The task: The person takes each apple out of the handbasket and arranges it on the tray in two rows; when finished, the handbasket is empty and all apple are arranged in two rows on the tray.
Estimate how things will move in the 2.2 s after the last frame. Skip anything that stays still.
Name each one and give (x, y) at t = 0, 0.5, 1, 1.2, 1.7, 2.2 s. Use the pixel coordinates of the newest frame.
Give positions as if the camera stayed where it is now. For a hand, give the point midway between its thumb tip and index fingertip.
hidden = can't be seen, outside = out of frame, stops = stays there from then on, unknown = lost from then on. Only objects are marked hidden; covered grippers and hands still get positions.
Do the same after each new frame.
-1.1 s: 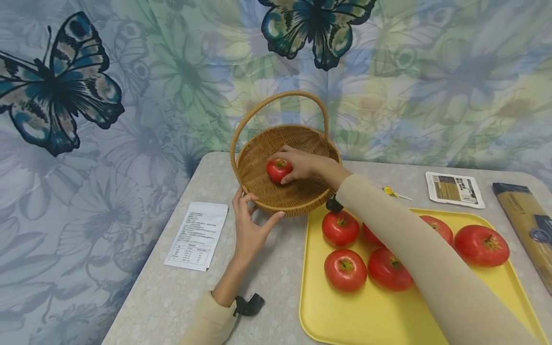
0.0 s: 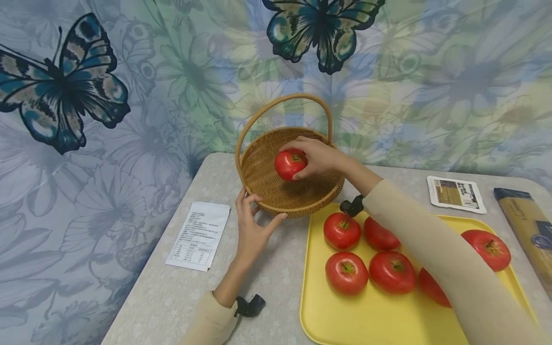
red apple: (291, 164) (347, 179) (485, 252) (519, 285) (503, 298) (496, 296)
right hand: (281, 166) (337, 184) (469, 253) (500, 280) (484, 294) (475, 294)

